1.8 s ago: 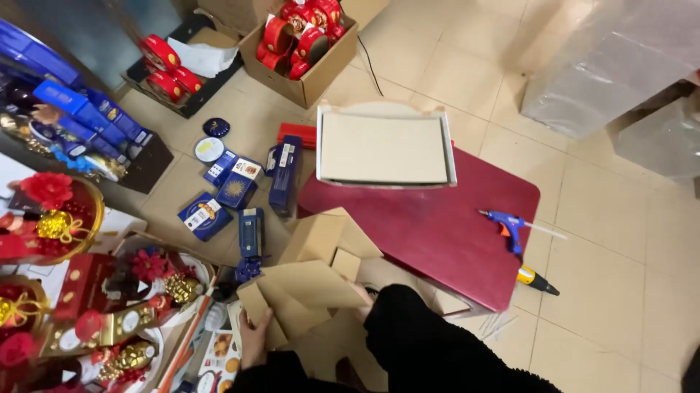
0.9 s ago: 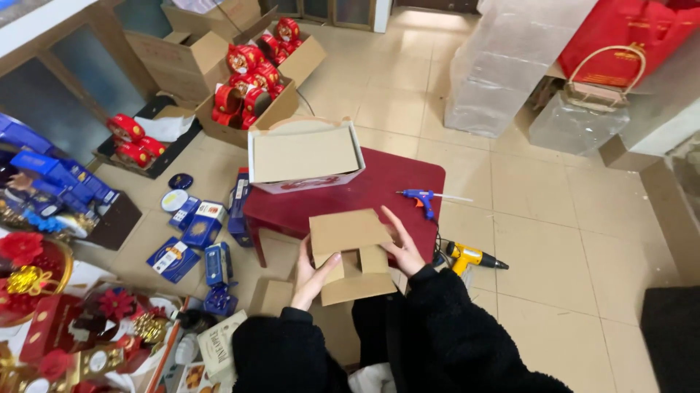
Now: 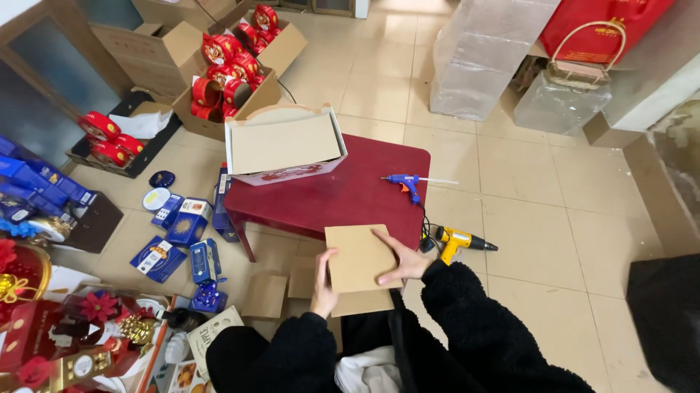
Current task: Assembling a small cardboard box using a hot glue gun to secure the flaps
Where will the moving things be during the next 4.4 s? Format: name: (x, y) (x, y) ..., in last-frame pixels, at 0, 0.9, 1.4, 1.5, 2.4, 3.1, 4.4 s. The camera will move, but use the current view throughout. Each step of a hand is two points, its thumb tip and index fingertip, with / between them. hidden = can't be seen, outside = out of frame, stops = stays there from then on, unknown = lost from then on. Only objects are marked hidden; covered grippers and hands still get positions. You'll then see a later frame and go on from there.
small brown cardboard box: (360, 267) (350, 263) (327, 246) (340, 243) (355, 245) (360, 254) (346, 250)
left hand: (345, 271)/(335, 247) (348, 289)/(327, 247) (341, 262)/(311, 250) (344, 253)/(311, 242) (358, 246)/(336, 228) (365, 271)/(332, 231) (349, 267)/(322, 237)
right hand: (376, 282)/(372, 231) (363, 283)/(357, 241) (388, 246)/(381, 234) (386, 242)/(373, 226) (356, 248)/(361, 231) (361, 275)/(368, 235) (345, 279)/(357, 240)

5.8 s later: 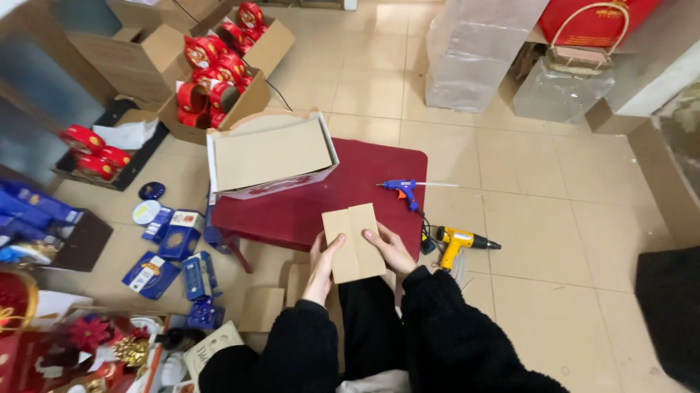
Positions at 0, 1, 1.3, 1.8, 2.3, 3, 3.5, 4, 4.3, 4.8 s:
small brown cardboard box: (353, 242) (357, 226) stops
blue hot glue gun: (401, 188) (401, 188) (401, 188) (401, 188) (407, 190) (383, 190) (375, 199) stops
left hand: (350, 229)/(325, 226) (344, 218)/(339, 201) (344, 217)/(340, 202) (373, 241)/(366, 221) (369, 238)/(360, 222) (375, 240)/(361, 223) stops
right hand: (359, 231)/(361, 216) (375, 215)/(372, 218) (375, 216)/(373, 213) (392, 212)/(390, 211) (409, 202)/(416, 200) (377, 201)/(384, 217) (372, 208)/(384, 218) (371, 209)/(383, 220) (372, 212)/(385, 222) (374, 203)/(380, 217)

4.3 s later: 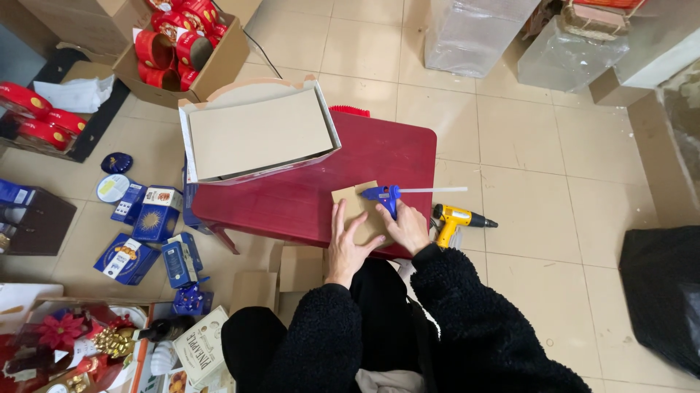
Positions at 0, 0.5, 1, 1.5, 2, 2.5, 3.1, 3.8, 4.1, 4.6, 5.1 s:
blue hot glue gun: (384, 195) (385, 189) (388, 191) (410, 205) (404, 236) (409, 242) (402, 265) (407, 256) (406, 255) (408, 253) (415, 252)
right hand: (379, 206)/(392, 216) (381, 196)/(386, 210) (382, 198)/(386, 213) (403, 215)/(405, 232) (405, 236)/(406, 262) (407, 237)/(416, 274) (397, 274)/(407, 266) (401, 264)/(410, 265) (400, 264)/(407, 263) (404, 263)/(409, 272) (415, 256)/(407, 271)

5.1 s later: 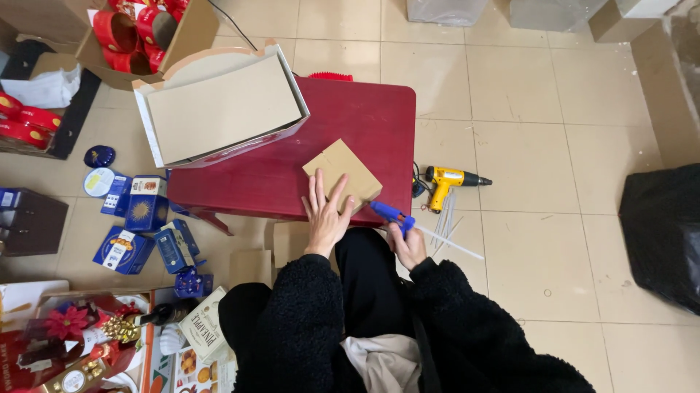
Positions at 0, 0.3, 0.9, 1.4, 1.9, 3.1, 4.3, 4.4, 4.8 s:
small brown cardboard box: (343, 177) (344, 177) (341, 178) (332, 182) (327, 183) (341, 187) (191, 313) (193, 313) (161, 335)
blue hot glue gun: (394, 216) (392, 218) (397, 150) (386, 149) stops
right hand: (394, 220)/(388, 236) (390, 221)/(385, 242) (400, 152)/(396, 162) (342, 192)/(353, 176) (353, 193)/(356, 186) (355, 189)/(366, 173) (175, 291)/(182, 279) (180, 292)/(185, 277) (146, 320)/(157, 297)

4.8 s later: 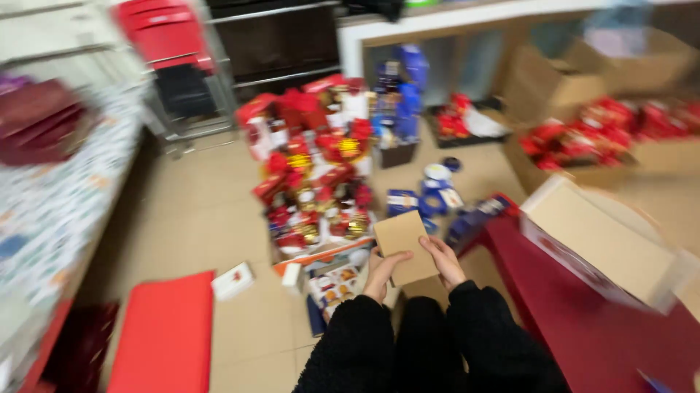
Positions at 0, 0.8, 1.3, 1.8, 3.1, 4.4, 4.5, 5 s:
small brown cardboard box: (406, 249) (323, 239) (349, 239) (506, 276) (594, 325) stops
small roll of clear tape: hidden hidden hidden hidden (617, 377) (590, 340) stops
left hand: (415, 252)/(387, 245) (334, 243)/(316, 239) (361, 244)/(344, 237) (503, 290)/(482, 265) (576, 340)/(544, 302) (586, 339)/(581, 339) (585, 336)/(583, 339) (588, 342)/(588, 335)
right hand: (418, 237)/(421, 237) (334, 229)/(343, 227) (358, 237)/(364, 231) (505, 279)/(512, 277) (610, 376)/(632, 375) (584, 338)/(591, 330) (585, 339)/(592, 331) (581, 343)/(592, 337)

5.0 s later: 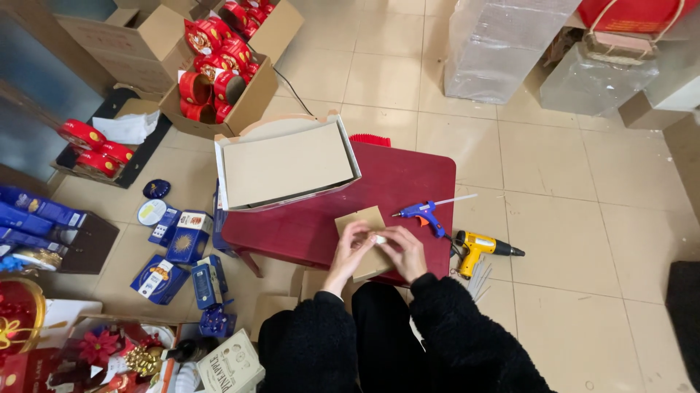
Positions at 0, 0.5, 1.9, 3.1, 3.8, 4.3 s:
small roll of clear tape: (378, 239) (371, 237) (366, 249) stops
left hand: (377, 239)/(372, 230) (375, 243)/(370, 225) (372, 244)/(366, 244) (367, 255)/(365, 239) (363, 240)/(363, 238) (341, 213)/(338, 214)

